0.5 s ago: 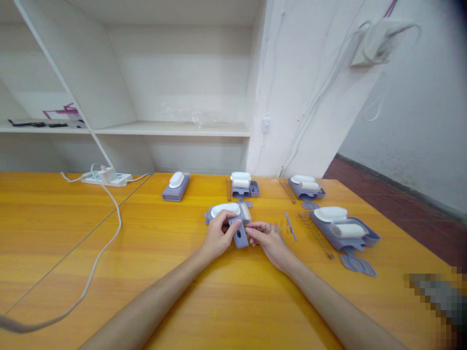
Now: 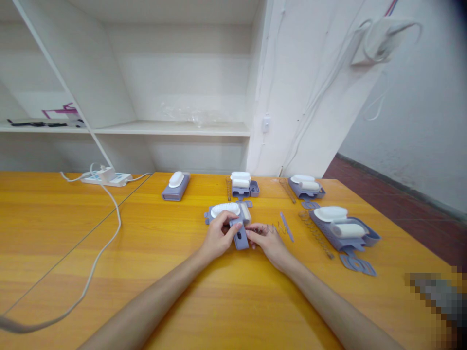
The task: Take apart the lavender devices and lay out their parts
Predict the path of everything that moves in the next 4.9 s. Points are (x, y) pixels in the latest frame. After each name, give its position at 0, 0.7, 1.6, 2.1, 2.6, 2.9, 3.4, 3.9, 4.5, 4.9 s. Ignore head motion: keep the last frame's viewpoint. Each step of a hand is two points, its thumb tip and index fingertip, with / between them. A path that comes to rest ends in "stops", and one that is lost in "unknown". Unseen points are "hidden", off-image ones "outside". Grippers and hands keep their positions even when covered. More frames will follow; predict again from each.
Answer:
lavender end cap with spring and plate: (240, 235) (237, 236) (195, 205) (211, 220) (202, 206) (197, 205) stops
lavender device body with white oval top: (227, 213) (227, 213) (227, 213) (241, 220) (246, 218) (253, 213) (251, 215) (249, 218) (256, 211) (252, 214)
left hand: (239, 225)/(239, 221) (238, 220)/(241, 220) (195, 192)/(200, 195) (215, 203)/(220, 204) (201, 195)/(203, 199) (193, 194)/(194, 197) (194, 195)/(193, 194) (199, 195)/(196, 193) stops
right hand: (245, 232)/(244, 233) (241, 235)/(241, 236) (249, 228)/(248, 219) (247, 234)/(253, 208) (251, 232)/(258, 207) (256, 225)/(265, 204) (256, 226)/(263, 204) (255, 229)/(260, 207) (258, 223)/(268, 204) (256, 226)/(264, 205)

